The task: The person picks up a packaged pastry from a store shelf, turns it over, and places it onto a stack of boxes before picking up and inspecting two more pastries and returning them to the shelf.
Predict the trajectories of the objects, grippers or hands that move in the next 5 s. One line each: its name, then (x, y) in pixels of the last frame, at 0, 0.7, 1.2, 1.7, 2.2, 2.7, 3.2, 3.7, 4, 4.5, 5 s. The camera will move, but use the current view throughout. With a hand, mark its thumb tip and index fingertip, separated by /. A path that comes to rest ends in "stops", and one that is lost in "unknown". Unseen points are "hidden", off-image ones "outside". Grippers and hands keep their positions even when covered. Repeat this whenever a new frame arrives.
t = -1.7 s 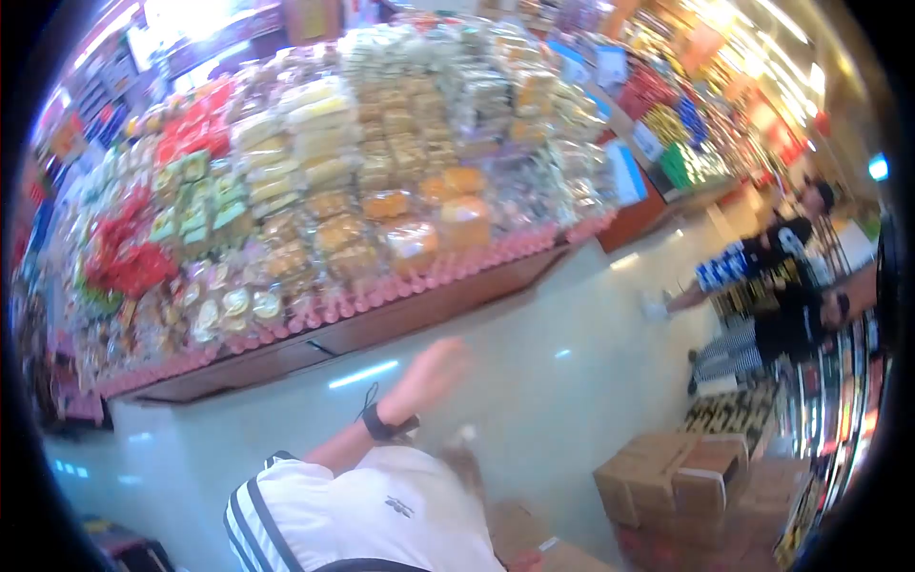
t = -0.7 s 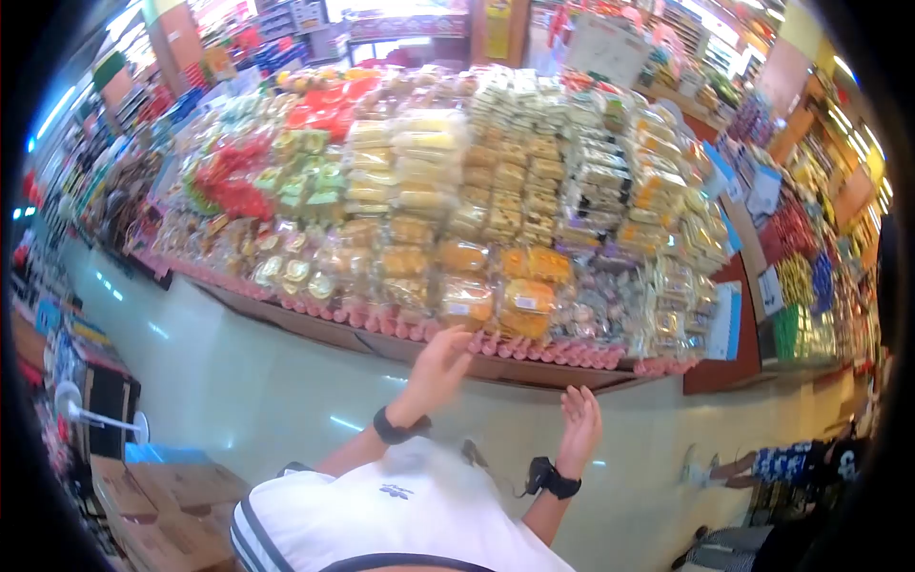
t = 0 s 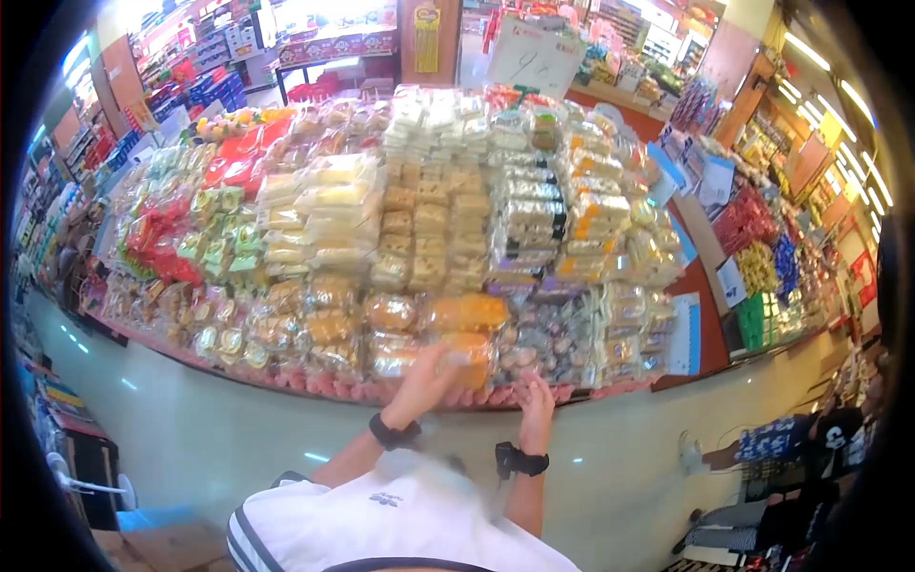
wrapped orange pastry: (465, 312) (471, 308) (536, 347) (561, 527) outside outside outside stops
left hand: (453, 370)/(451, 348) (471, 304)/(468, 293) (526, 345)/(529, 333) (546, 541)/(559, 532) outside outside outside unknown
right hand: (534, 382)/(527, 371) (502, 316)/(503, 313) (549, 371)/(552, 365) (548, 568)/(552, 559) outside outside outside unknown

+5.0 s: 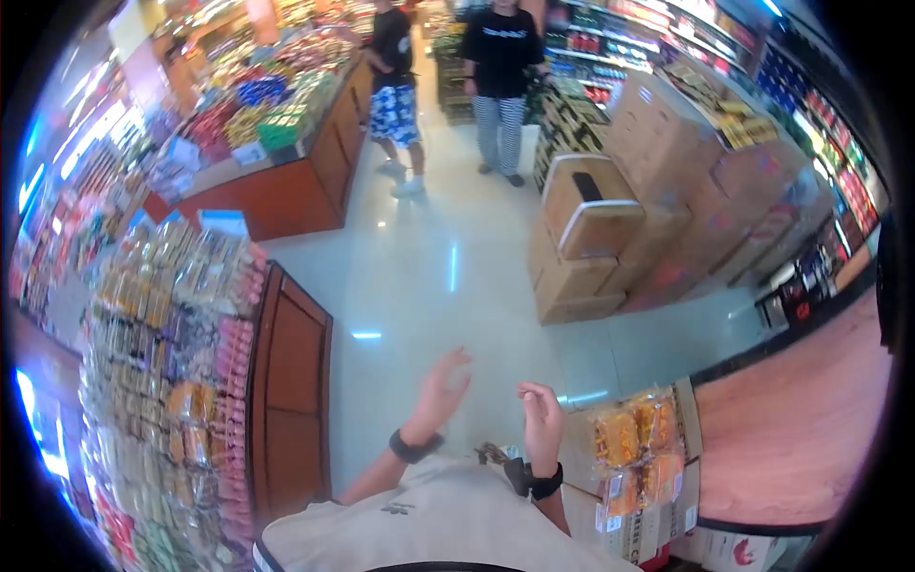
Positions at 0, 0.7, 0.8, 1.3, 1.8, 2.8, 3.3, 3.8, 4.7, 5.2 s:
wrapped orange pastry with label: (200, 405) (200, 405) (200, 405) (200, 405) (200, 405) (200, 403) (198, 372) (279, 388) (482, 545) (493, 547)
left hand: (468, 377)/(470, 360) (250, 421)/(244, 411) (241, 431)/(236, 422) (195, 425)/(188, 423) (180, 404)/(175, 405) (188, 418)/(181, 418) (181, 389)/(176, 382) (242, 403)/(239, 383) (441, 543)/(464, 535) (470, 536)/(492, 536)
right hand: (529, 397)/(523, 390) (272, 402)/(271, 400) (255, 406)/(253, 406) (194, 382)/(192, 386) (189, 363)/(188, 367) (186, 387)/(187, 381) (189, 364)/(191, 353) (278, 406)/(287, 390) outside outside

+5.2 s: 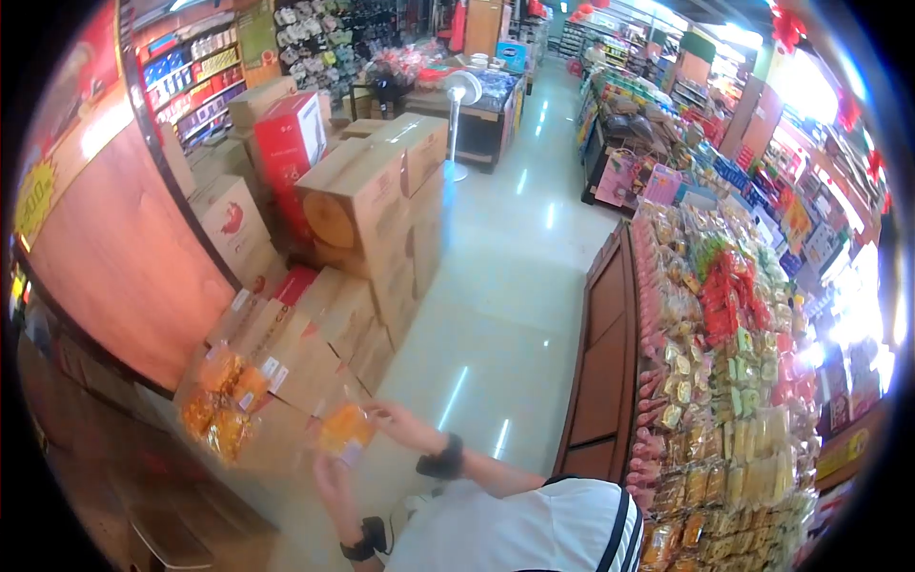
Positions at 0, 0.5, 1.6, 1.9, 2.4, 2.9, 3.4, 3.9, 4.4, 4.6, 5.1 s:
wrapped orange pastry with label: (345, 430) (312, 435) (244, 383) stops
left hand: (339, 465)/(325, 451) (304, 469)/(290, 459) (236, 418)/(222, 415) (260, 496)/(242, 494) outside outside outside outside (679, 559)/(689, 553) (682, 542)/(695, 534) (678, 545)/(692, 533)
right hand: (370, 418)/(363, 405) (329, 422)/(322, 412) (260, 345)/(253, 339) (233, 394)/(225, 398) (330, 561)/(328, 568) outside outside outside outside outside (663, 561)/(663, 563)

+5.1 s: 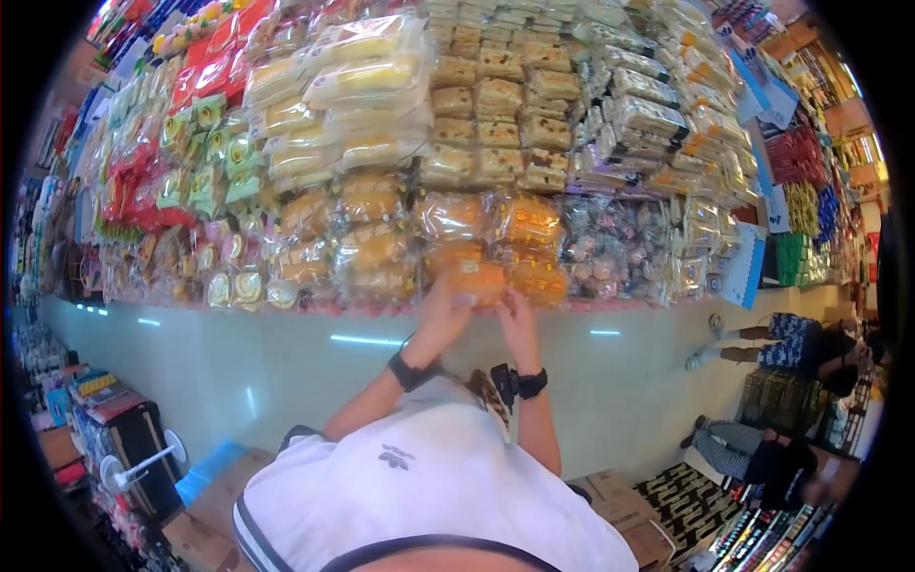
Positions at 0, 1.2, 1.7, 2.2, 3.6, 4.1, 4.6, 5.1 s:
wrapped orange pastry with label: (473, 280) (623, 468) (592, 508) (559, 519) outside outside stops
left hand: (470, 300)/(452, 264) (623, 502)/(642, 490) (604, 524)/(621, 520) (579, 532)/(593, 532) outside outside outside outside
right hand: (499, 302)/(504, 286) (619, 523)/(627, 515) (584, 552)/(592, 550) (552, 556)/(557, 556) outside outside outside outside

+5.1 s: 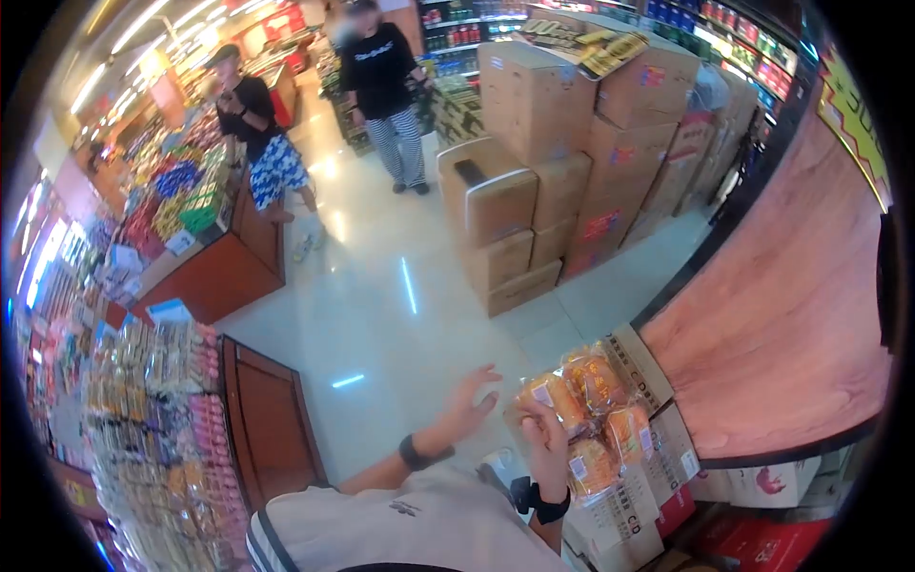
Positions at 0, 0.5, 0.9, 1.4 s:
left hand: (496, 397)/(500, 378) (336, 432)/(333, 414) (247, 471)/(242, 459) (210, 500)/(206, 493)
right hand: (526, 422)/(525, 406) (364, 448)/(363, 431) (265, 475)/(263, 464) (214, 492)/(213, 488)

